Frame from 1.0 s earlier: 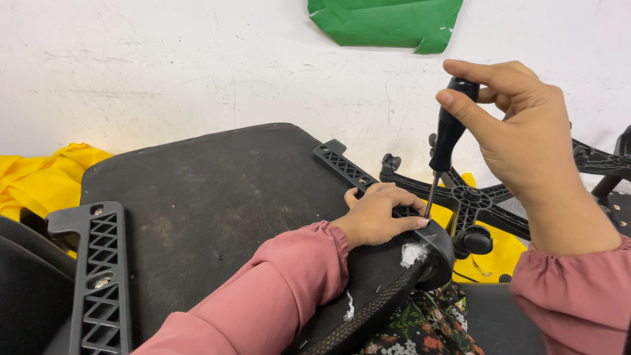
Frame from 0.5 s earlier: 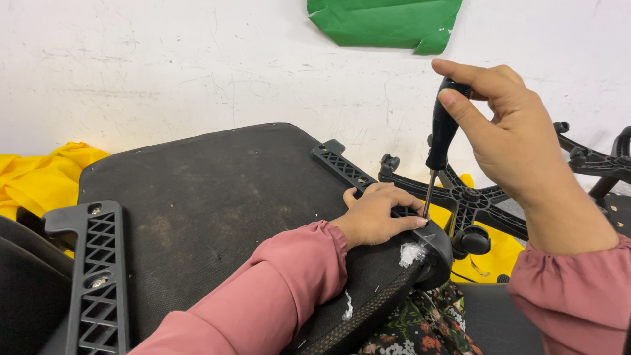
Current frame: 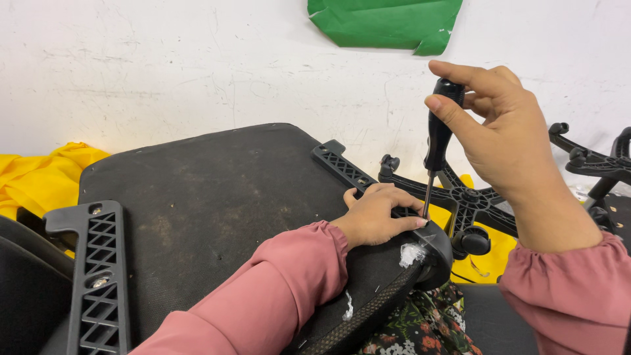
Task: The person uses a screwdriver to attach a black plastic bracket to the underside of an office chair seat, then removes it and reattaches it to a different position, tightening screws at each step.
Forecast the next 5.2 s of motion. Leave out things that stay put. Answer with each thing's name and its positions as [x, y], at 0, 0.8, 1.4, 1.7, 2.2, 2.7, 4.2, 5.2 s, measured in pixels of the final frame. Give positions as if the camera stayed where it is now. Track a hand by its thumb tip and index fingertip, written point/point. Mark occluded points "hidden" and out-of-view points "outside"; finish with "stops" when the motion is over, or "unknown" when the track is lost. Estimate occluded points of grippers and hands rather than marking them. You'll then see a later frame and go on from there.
black-handled screwdriver: [437, 148] [437, 149] [438, 147] [450, 148] [448, 150] [446, 148] [448, 151] [445, 154]
right hand: [432, 106]/[435, 69] [434, 110]/[436, 76] [438, 103]/[434, 74] [438, 97]/[447, 69] [447, 103]/[446, 75] [448, 96]/[443, 68] [443, 105]/[452, 79] [458, 97]/[446, 72]

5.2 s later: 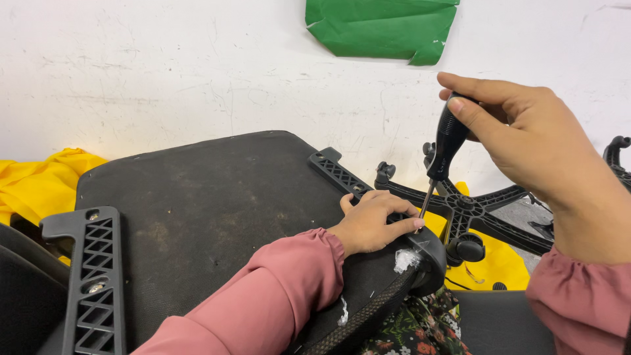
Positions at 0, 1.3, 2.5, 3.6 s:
black-handled screwdriver: [442, 160] [427, 159] [432, 153] [414, 157]
left hand: [420, 227]/[414, 225] [435, 196]/[428, 199] [427, 197]/[428, 198] [423, 199]/[429, 198]
right hand: [454, 104]/[442, 80] [423, 113]/[415, 88] [444, 103]/[450, 70] [419, 212]/[406, 227]

